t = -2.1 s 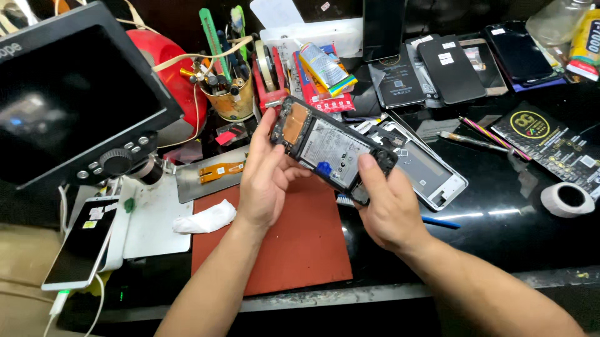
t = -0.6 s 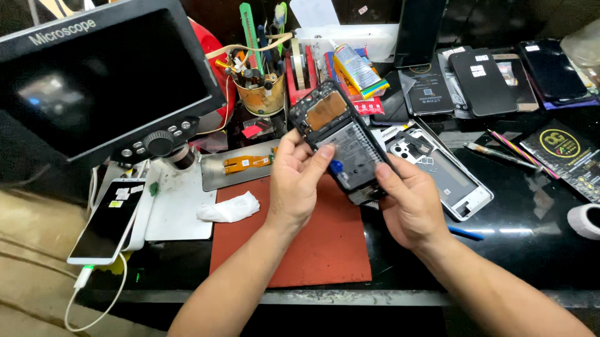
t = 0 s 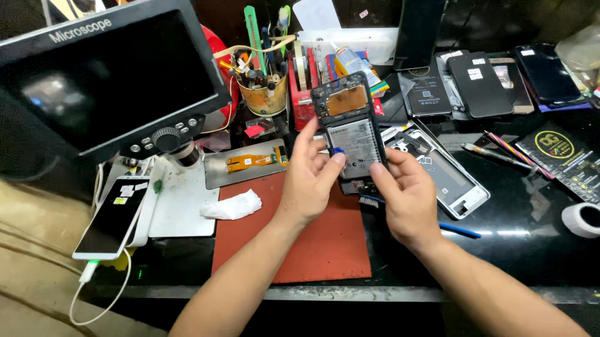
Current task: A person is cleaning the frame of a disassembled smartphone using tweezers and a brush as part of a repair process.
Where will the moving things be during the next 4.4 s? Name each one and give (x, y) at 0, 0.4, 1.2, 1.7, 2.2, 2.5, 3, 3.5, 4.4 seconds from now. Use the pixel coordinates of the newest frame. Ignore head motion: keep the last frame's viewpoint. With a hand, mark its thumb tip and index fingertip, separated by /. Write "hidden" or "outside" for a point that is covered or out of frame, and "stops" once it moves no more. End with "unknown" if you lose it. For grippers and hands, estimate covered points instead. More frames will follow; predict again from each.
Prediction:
blue toothbrush: (442, 226) (442, 226) (442, 226) (442, 226) (442, 226) (418, 214) (402, 195) (464, 248) (407, 232)
left hand: (348, 160)/(330, 124) (337, 213)/(366, 163) (331, 189)/(333, 138) (342, 166)/(307, 115) (322, 151)/(286, 107) (318, 150)/(279, 105) (324, 151)/(283, 106) (331, 156)/(291, 113) (290, 202)/(244, 149)
right hand: (377, 166)/(375, 152) (369, 278)/(358, 215) (356, 258)/(351, 219) (393, 155)/(391, 134) (385, 157)/(383, 138) (424, 230)/(441, 230) (416, 208)/(422, 204) (492, 299)/(477, 261) (436, 246)/(416, 220)

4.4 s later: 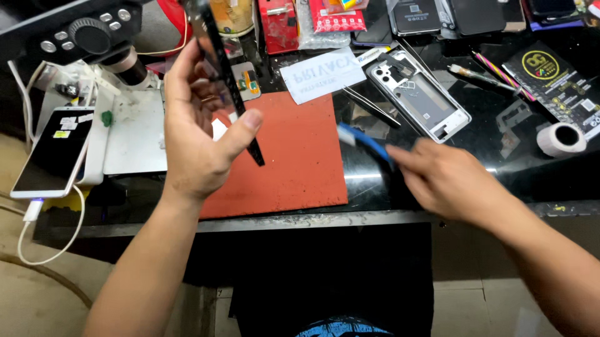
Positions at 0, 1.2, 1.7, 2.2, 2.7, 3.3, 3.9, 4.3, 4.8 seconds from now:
blue toothbrush: (386, 156) (270, 239) (281, 161) (301, 236) (406, 139) (412, 126) (370, 275) (288, 220) (268, 253)
left hand: (256, 112)/(195, 44) (220, 138)/(157, 70) (204, 153)/(145, 81) (204, 180)/(145, 94) (230, 188)/(177, 110) (246, 186)/(197, 114) (200, 189)/(139, 119) (148, 210)/(88, 142) (105, 225)/(39, 158)
right hand: (415, 169)/(396, 144) (310, 242)/(281, 233) (311, 177)/(300, 145) (330, 269)/(304, 247) (424, 160)/(412, 138) (429, 145)/(418, 125) (422, 274)/(392, 243) (325, 247)/(306, 229) (304, 269)/(279, 254)

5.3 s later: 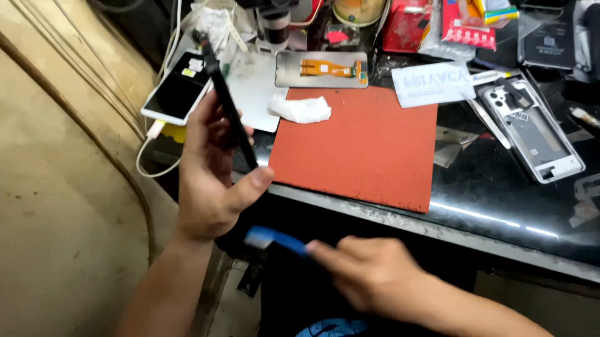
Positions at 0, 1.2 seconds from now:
left hand: (269, 168)/(223, 89) (448, 108)/(419, 55)
right hand: (334, 278)/(311, 251) (450, 140)/(450, 111)

